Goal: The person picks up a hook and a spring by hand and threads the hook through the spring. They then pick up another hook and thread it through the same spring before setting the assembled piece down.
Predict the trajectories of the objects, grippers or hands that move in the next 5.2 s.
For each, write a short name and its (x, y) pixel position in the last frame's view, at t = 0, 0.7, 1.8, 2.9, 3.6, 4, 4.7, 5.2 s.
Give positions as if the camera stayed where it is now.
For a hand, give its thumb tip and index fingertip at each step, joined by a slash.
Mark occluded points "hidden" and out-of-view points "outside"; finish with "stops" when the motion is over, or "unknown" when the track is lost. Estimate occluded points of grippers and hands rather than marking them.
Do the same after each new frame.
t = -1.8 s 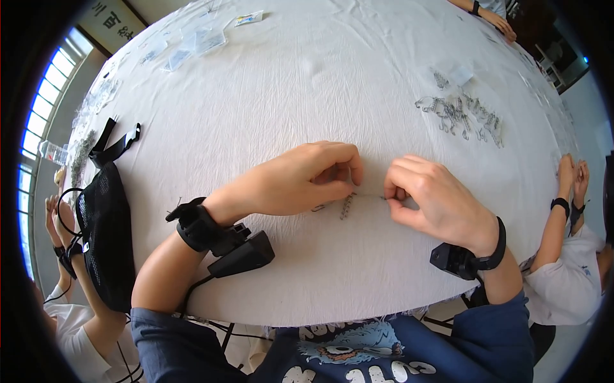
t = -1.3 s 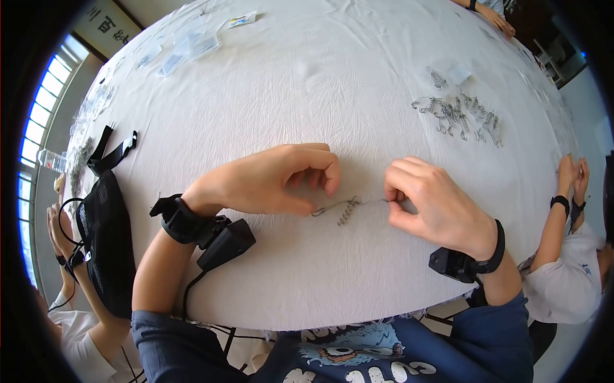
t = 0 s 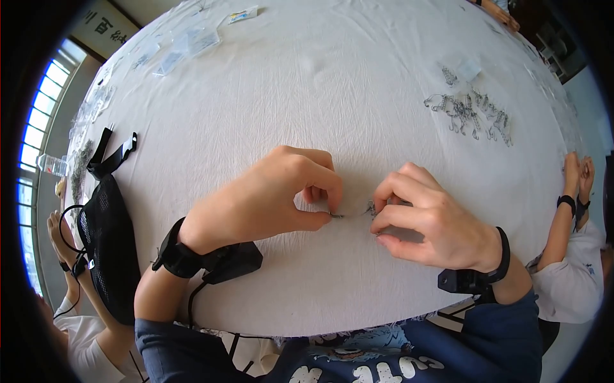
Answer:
left hand: (321, 216)/(328, 210) (324, 216)/(328, 211) (323, 218)/(324, 214) (323, 223)/(322, 217) (361, 224)/(364, 206) (365, 212)/(354, 208) (368, 212)/(357, 208) (366, 216)/(360, 215)
right hand: (385, 241)/(387, 233) (389, 236)/(385, 228) (372, 211)/(376, 204) (379, 213)/(382, 202) (378, 208)/(380, 203) (380, 204)/(380, 202) (382, 198)/(379, 197) (382, 204)/(384, 203)

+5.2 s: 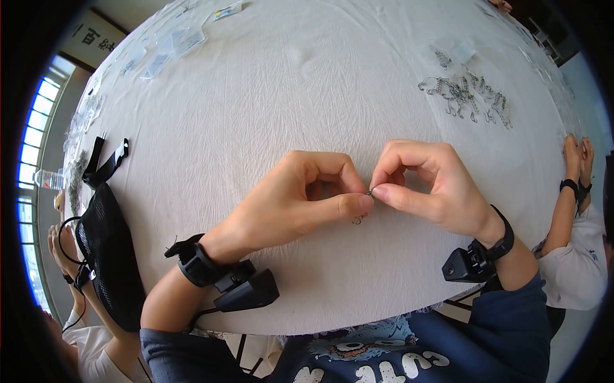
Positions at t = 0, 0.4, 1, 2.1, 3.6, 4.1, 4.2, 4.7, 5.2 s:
metal spring with fishhooks on line: (366, 198) (365, 199) (362, 191) (355, 186) (354, 182) (365, 197) (365, 200) (413, 161) (425, 141)
metal spring with fishhooks on line: hidden hidden hidden hidden (146, 227) (146, 227) (146, 227) (150, 218) (152, 212)
left hand: (362, 208)/(355, 207) (361, 207)/(356, 205) (358, 203)/(355, 199) (355, 196)/(356, 189) (350, 189)/(351, 170) (357, 208)/(356, 181) (357, 211)/(357, 183) (170, 202)/(164, 187) (147, 224)/(140, 215)
right hand: (377, 194)/(380, 194) (374, 194)/(376, 194) (394, 189)/(388, 176) (396, 197)/(399, 190) (402, 185)/(400, 179) (375, 198)/(375, 187) (375, 200)/(377, 192) (431, 150)/(432, 150) (446, 128)/(443, 128)

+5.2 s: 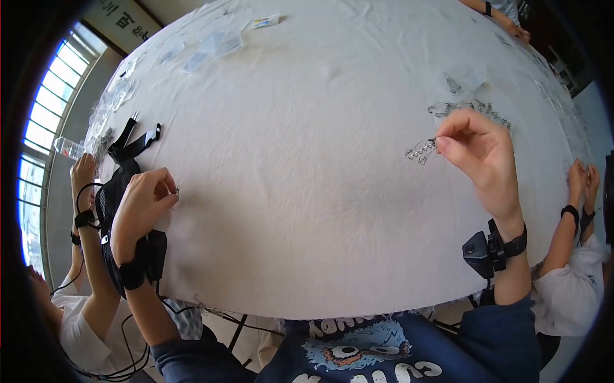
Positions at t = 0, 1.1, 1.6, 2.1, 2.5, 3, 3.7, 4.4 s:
metal spring with fishhooks on line: (420, 150) (445, 130) (442, 126) stops
metal spring with fishhooks on line: (178, 191) (369, 152) (365, 155) (372, 162) (374, 170) stops
left hand: (171, 201)/(166, 192) (361, 152)/(366, 152) (360, 159)/(368, 154) (367, 172)/(376, 155) (370, 177)/(377, 165) (371, 178)/(375, 164) (372, 185)/(374, 169) (370, 187)/(365, 172)
right hand: (440, 142)/(438, 143) (458, 119)/(459, 121) (404, 158)/(405, 153) (378, 186)/(384, 173) (381, 186)/(387, 182) (391, 180)/(395, 176) (386, 188)/(388, 181) (384, 192)/(389, 190)

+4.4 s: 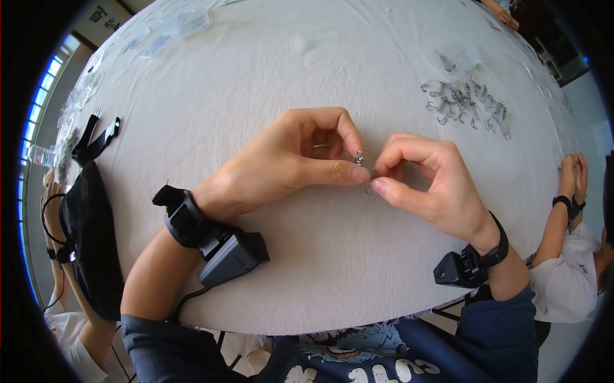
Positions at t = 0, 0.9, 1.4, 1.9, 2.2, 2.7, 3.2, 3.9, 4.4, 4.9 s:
metal spring with fishhooks on line: (361, 163) (358, 160) (355, 157) (351, 155) (353, 158) (343, 188) (365, 168) (357, 176) (351, 191) (353, 196)
left hand: (358, 181)/(352, 162) (359, 173)/(363, 162) (358, 174)/(360, 160) (360, 171)/(353, 159) (361, 171)/(353, 160) (350, 169)/(337, 179) (341, 164)/(350, 152) (352, 189)/(368, 169) (349, 209)/(365, 170) (349, 216)/(357, 185)
right hand: (376, 186)/(382, 183) (385, 163)/(376, 171) (384, 175)/(370, 164) (397, 153)/(383, 145) (395, 154)/(381, 148) (388, 172)/(388, 169) (398, 165)/(395, 158) (397, 168)/(393, 163) (397, 180)/(392, 174) (397, 172)/(398, 170)

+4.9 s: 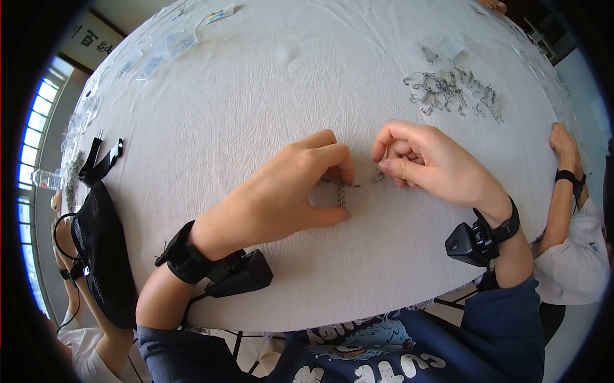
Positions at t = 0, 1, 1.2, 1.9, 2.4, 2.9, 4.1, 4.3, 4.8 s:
metal spring with fishhooks on line: (342, 193) (337, 193) (336, 193) (338, 192) (339, 192) (339, 198) (341, 205) (341, 206) (335, 203)
left hand: (340, 213)/(344, 183) (335, 209)/(334, 182) (335, 211)/(334, 182) (335, 211)/(331, 177) (334, 212)/(331, 178) (333, 183)/(344, 168) (354, 187)/(351, 174) (351, 182)/(353, 169) (334, 176)/(330, 172)
right hand: (383, 166)/(383, 164) (387, 181)/(385, 176) (385, 181)/(382, 175) (394, 185)/(395, 178) (395, 183)/(400, 179) (389, 182)/(387, 176) (390, 190)/(385, 181) (392, 189)/(386, 183) (391, 192)/(393, 187)

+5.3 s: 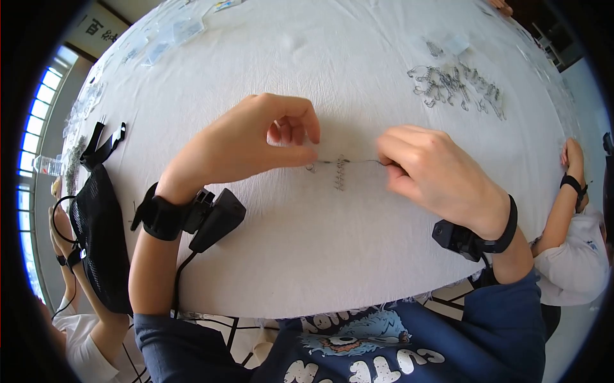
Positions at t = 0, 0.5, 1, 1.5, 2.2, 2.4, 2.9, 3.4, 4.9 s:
metal spring with fishhooks on line: (340, 174) (356, 174) (357, 173) (364, 163) (366, 164) (365, 168) (357, 171) (360, 173) (363, 168)
left hand: (309, 157)/(306, 145) (317, 171)/(312, 151) (317, 170)/(314, 159) (310, 172)/(311, 162) (308, 174)/(307, 168) (303, 182)/(305, 175) (302, 187)/(301, 184) (304, 184)/(303, 180) (305, 189)/(307, 186)
right hand: (396, 168)/(400, 162) (407, 156)/(408, 149) (406, 153)/(407, 146) (377, 188)/(379, 179) (381, 183)/(384, 180) (380, 184)/(384, 181) (363, 189)/(363, 183) (365, 181)/(359, 171) (356, 175)/(360, 166)

